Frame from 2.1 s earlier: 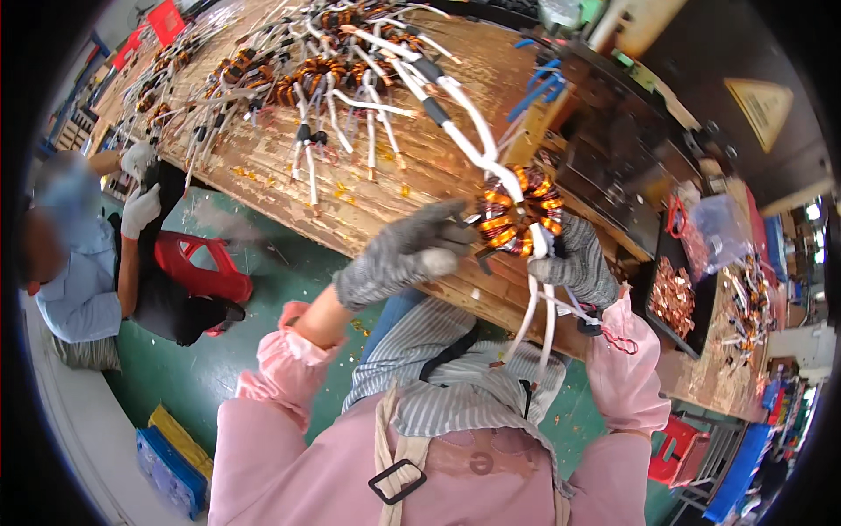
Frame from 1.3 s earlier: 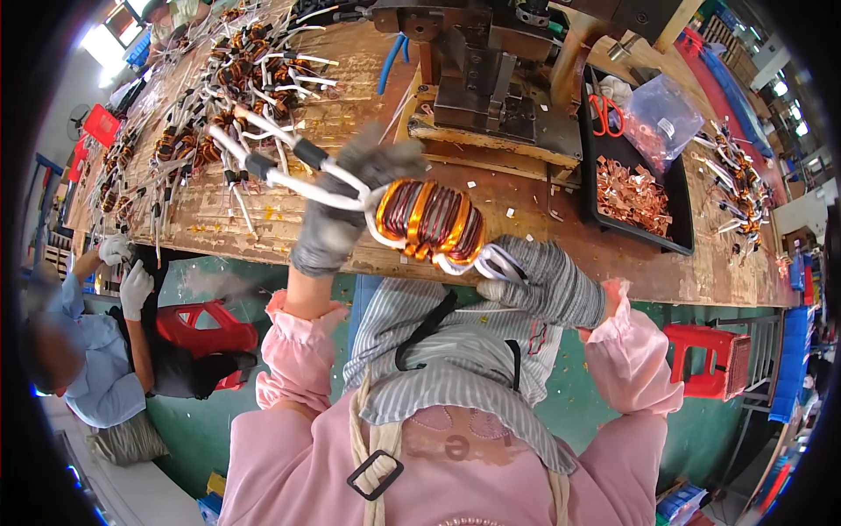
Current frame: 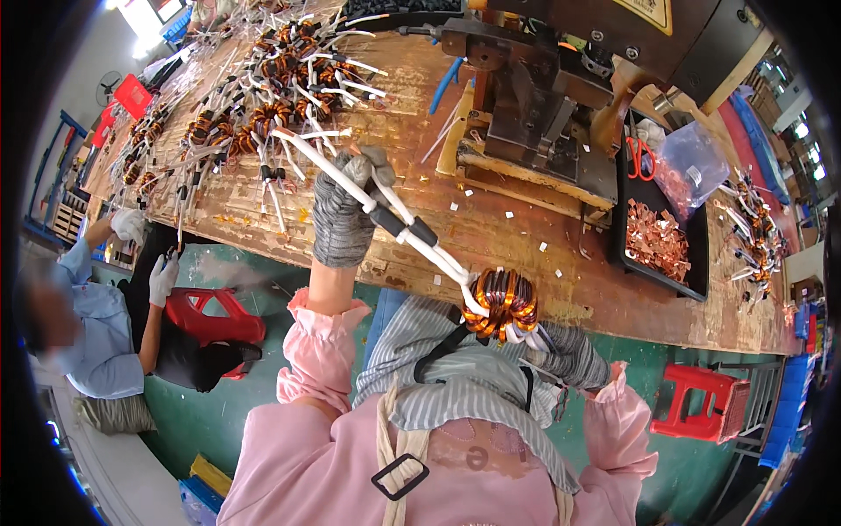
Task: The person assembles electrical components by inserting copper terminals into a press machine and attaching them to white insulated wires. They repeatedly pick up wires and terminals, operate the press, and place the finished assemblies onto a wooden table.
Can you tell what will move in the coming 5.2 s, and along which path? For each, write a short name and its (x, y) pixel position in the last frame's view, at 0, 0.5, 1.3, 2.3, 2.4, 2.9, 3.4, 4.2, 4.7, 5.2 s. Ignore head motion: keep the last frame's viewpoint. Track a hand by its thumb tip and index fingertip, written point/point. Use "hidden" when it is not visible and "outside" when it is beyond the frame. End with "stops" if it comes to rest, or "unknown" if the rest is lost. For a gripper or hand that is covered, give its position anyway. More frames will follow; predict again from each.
copper-wound toroidal coil with white leads: (501, 302) (505, 330) (489, 319) (471, 251) stops
left hand: (356, 162)/(373, 156) (298, 157)/(348, 148) (231, 157)/(267, 164) (504, 253)/(490, 236) (503, 253)/(490, 236) (504, 252)/(490, 236) (506, 252)/(490, 238) (504, 256)/(491, 237) (501, 250)/(488, 234) (501, 249)/(490, 234)
right hand: (524, 358)/(512, 324) (533, 382)/(518, 350) (522, 368)/(515, 336) (497, 303)/(499, 280) stops

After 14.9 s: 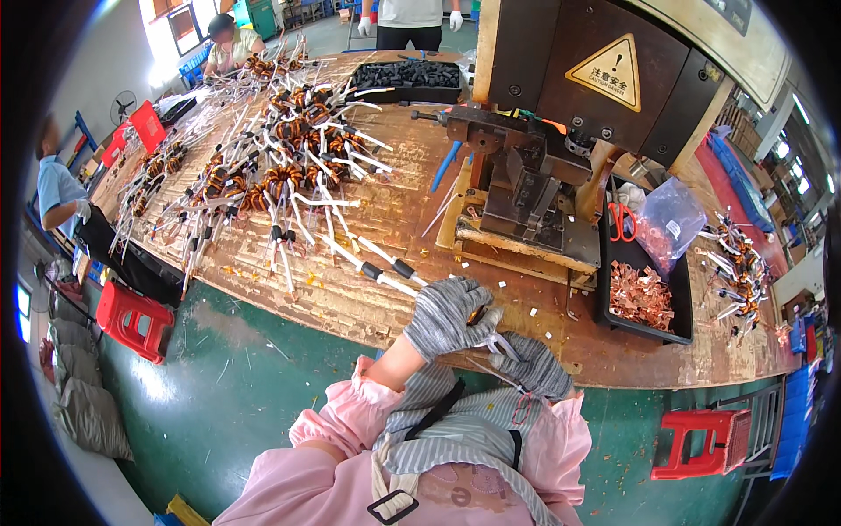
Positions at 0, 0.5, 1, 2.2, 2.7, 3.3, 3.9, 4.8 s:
copper-wound toroidal coil with white leads: (465, 316) (465, 314) (466, 314) (386, 282) (393, 275) stops
left hand: (495, 315)/(484, 302) (496, 314)/(485, 302) (495, 316)/(488, 301) (408, 320)/(407, 280) (409, 303)/(423, 277) (408, 304)/(416, 288) (416, 300)/(416, 291) (414, 297)/(437, 280)
right hand: (494, 360)/(492, 345) (494, 359)/(491, 345) (493, 359)/(492, 343) (488, 358)/(491, 354) (478, 328)/(476, 331) (478, 331)/(485, 324) (489, 322)/(497, 319) (625, 291)/(634, 282)

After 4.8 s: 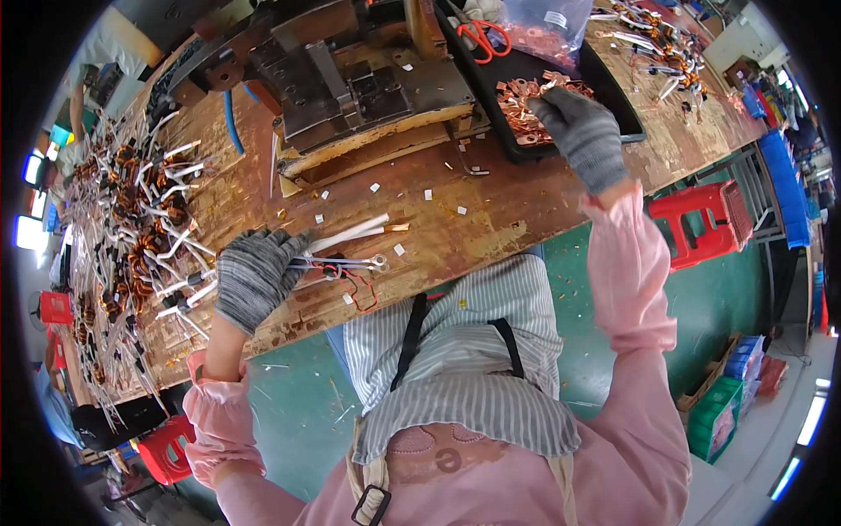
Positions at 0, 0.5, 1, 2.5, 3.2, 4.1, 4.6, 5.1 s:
copper-wound toroidal coil with white leads: (260, 267) (254, 266) (257, 259) (218, 250) (222, 254) (224, 269) (209, 269) (186, 229)
copper ring terminal: hidden hidden hidden (383, 178) (367, 175) (381, 202) (392, 188) (376, 138)
left hand: (297, 267)/(307, 233) (301, 270)/(306, 236) (301, 268)/(306, 235) (250, 242)/(253, 219) (262, 251)/(264, 215) (270, 270)/(267, 237) (253, 263)/(260, 215) (232, 225)/(247, 173)
right hand: (529, 111)/(535, 96) (507, 101)/(505, 89) (512, 89)/(519, 79) (398, 171)/(390, 164) (379, 166)/(368, 155) (391, 199)/(384, 194) (412, 182)/(400, 174) (406, 128)/(392, 115)

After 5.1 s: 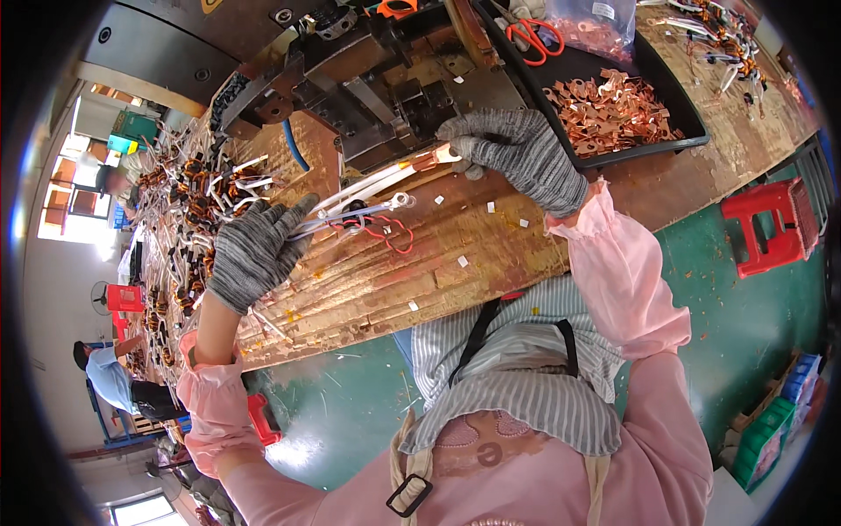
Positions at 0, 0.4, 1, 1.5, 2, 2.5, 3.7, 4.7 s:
copper-wound toroidal coil with white leads: (259, 243) (255, 231) (244, 211) (244, 208) (243, 208) (248, 210) (680, 216) hidden
copper ring terminal: (432, 158) (420, 138) (404, 117) (404, 112) (406, 110) (409, 107) hidden hidden
left hand: (303, 238)/(313, 192) (297, 224)/(307, 179) (284, 204)/(292, 166) (284, 199)/(292, 160) (285, 200)/(293, 160) (290, 200)/(294, 161) (524, 367)/(562, 340) (239, 289)/(232, 283)
right hand: (461, 148)/(446, 133) (444, 121)/(433, 115) (420, 100)/(411, 95) (423, 96)/(417, 92) (447, 75)/(443, 73) (516, 82)/(506, 82) (664, 286)/(653, 268) (753, 101)/(745, 89)

